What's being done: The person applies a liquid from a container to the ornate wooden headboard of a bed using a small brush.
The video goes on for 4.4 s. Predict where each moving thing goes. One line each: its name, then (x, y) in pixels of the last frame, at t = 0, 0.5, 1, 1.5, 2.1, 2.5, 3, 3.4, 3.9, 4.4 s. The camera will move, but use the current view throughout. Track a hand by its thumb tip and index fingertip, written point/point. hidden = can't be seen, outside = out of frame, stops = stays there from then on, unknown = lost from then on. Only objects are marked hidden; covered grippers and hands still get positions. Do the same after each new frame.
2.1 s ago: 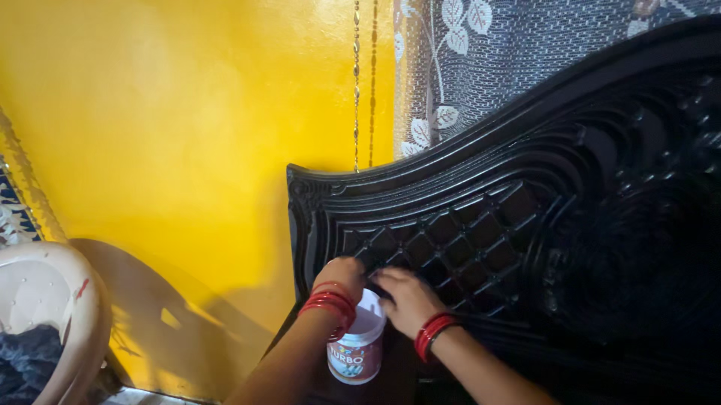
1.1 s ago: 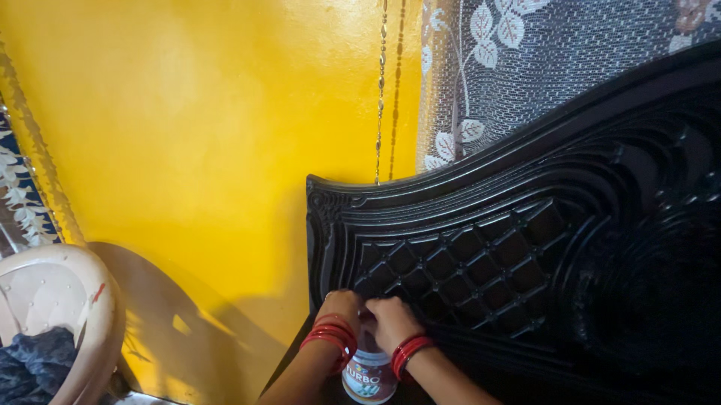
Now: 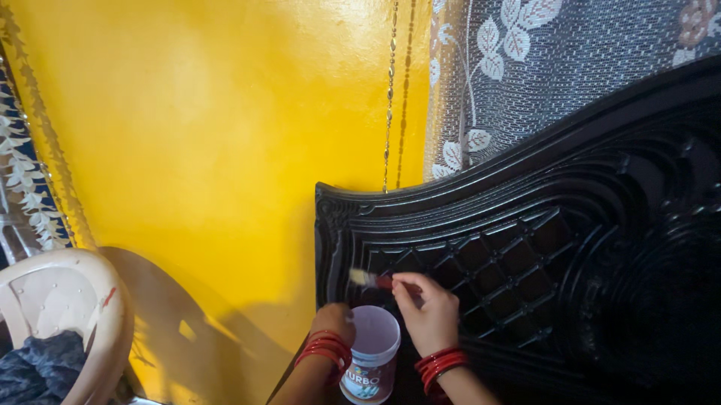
small paintbrush with red handle: (379, 280) (359, 219) (334, 215) (335, 215) (363, 217) (412, 218) (403, 213) (341, 216) (395, 217) (374, 221)
left hand: (347, 316)/(349, 313) (370, 227)/(345, 217) (346, 228)/(331, 215) (345, 229)/(333, 213) (370, 235)/(365, 214) (416, 243)/(410, 220) (400, 235)/(397, 215) (348, 230)/(340, 214) (408, 237)/(397, 214) (387, 235)/(379, 218)
right hand: (396, 284)/(396, 276) (382, 237)/(383, 225) (349, 245)/(351, 227) (349, 239)/(350, 227) (374, 247)/(374, 235) (425, 261)/(425, 246) (401, 252)/(405, 232) (352, 244)/(353, 229) (411, 250)/(411, 236) (390, 254)/(393, 237)

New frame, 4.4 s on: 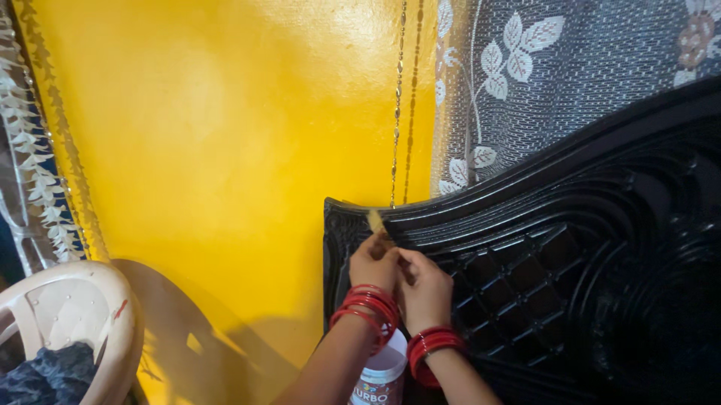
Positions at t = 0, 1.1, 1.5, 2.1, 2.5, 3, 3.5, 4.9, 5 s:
small paintbrush with red handle: (381, 235) (362, 185) (368, 187) (345, 196) (386, 201) hidden hidden (352, 195) (338, 194)
left hand: (394, 250)/(386, 232) (372, 244)/(341, 212) (368, 249)/(350, 219) (418, 320)/(408, 278) (411, 262)/(399, 224) (433, 316)/(426, 275) (418, 339)/(402, 302) (412, 337)/(394, 311) (412, 338)/(394, 312)
right hand: (396, 267)/(399, 250) (373, 177)/(372, 172) (373, 174)/(373, 172) (352, 194)/(347, 192) (401, 200)/(392, 201) (361, 194)/(353, 198) (372, 192)/(359, 195) (360, 194)/(352, 198) (342, 195)/(336, 196)

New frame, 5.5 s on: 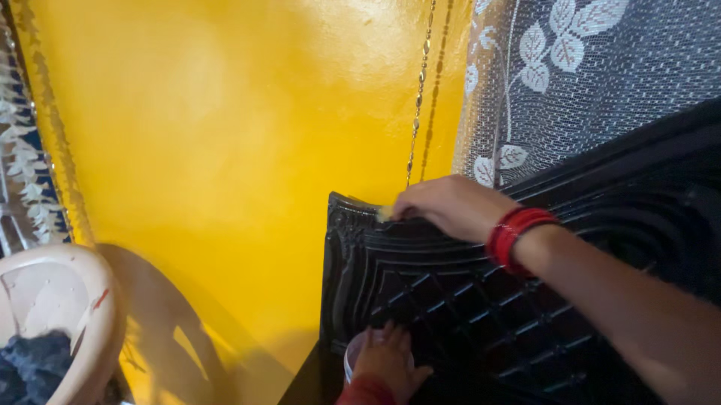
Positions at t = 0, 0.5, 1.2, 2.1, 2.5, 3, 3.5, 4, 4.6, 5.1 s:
small paintbrush with red handle: (392, 213) (408, 214) (393, 240) (324, 254) (335, 242) (385, 243) (468, 252) (366, 246) (370, 244) (389, 254)
left hand: (432, 367)/(407, 330) (426, 248)/(407, 211) (397, 246)/(423, 251) (329, 267)/(332, 267) (338, 248)/(343, 251) (390, 256)/(394, 258) (457, 268)/(460, 269) (362, 262)/(360, 255) (373, 266)/(368, 248) (346, 193)/(351, 196)
right hand: (410, 214)/(397, 214) (428, 225)/(415, 226) (429, 314)/(402, 283) (335, 287)/(332, 287) (347, 270)/(342, 266) (402, 282)/(397, 275) (454, 301)/(461, 282) (363, 281)/(365, 266) (379, 282)/(378, 268) (390, 284)/(397, 261)

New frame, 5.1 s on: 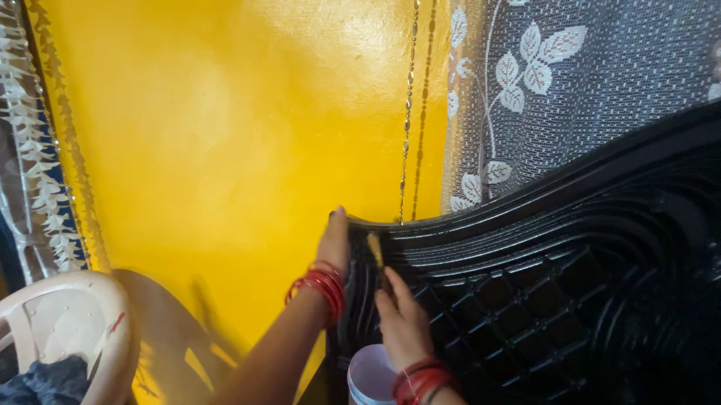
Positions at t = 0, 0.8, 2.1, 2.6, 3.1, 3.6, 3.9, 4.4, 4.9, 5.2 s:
small paintbrush with red handle: (380, 264) (417, 264) (358, 256) (426, 258) (345, 263) (430, 272) (355, 275) (483, 278) (434, 261) (491, 249)
left hand: (338, 210)/(345, 212) (319, 194)/(329, 206) (312, 200)/(317, 208) (312, 204)/(317, 212) (310, 208)/(315, 213) (316, 209)/(322, 216) (320, 212)/(342, 219) (331, 211)/(338, 216) (326, 206)/(331, 207) (330, 199)/(335, 201)
right hand: (380, 293)/(387, 271) (414, 290)/(421, 274) (356, 276)/(358, 260) (426, 285)/(426, 267) (347, 287)/(350, 272) (427, 301)/(433, 287) (356, 298)/(358, 281) (471, 306)/(487, 288) (441, 288)/(445, 273) (491, 278)/(495, 262)

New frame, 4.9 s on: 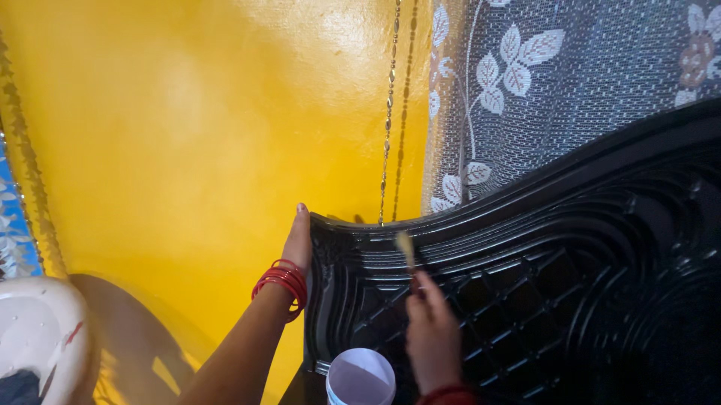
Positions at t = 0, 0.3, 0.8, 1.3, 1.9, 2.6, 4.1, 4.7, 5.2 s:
small paintbrush with red handle: (411, 266) (467, 253) (503, 237) (425, 258) (503, 249) (574, 249) (506, 294) (399, 296) (366, 296)
left hand: (299, 209)/(304, 210) (303, 202)/(309, 203) (309, 197)/(314, 201) (313, 195)/(317, 201) (327, 190)/(328, 192) (333, 190)/(332, 197) (312, 193)/(317, 199) (294, 205)/(297, 209) (286, 213)/(287, 214)
right hand: (419, 293)/(421, 277) (468, 282)/(471, 266) (510, 266)/(510, 245) (433, 287)/(433, 265) (507, 283)/(505, 258) (571, 286)/(578, 260) (493, 326)/(506, 304) (402, 328)/(408, 309) (355, 325)/(366, 304)

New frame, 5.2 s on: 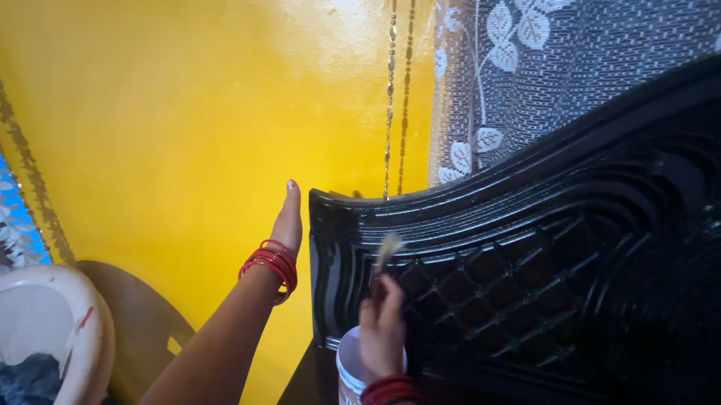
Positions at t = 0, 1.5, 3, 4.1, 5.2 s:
small paintbrush with red handle: (379, 269) (532, 243) (692, 212) (600, 194) (627, 170)
left hand: (290, 184)/(291, 187) (312, 175)/(313, 180) (399, 154)/(402, 154) (414, 153)/(416, 155) (413, 150)/(412, 149)
right hand: (368, 298)/(378, 276) (524, 279)/(537, 256) (699, 246)/(694, 223) (601, 224)/(598, 198) (648, 190)/(635, 168)

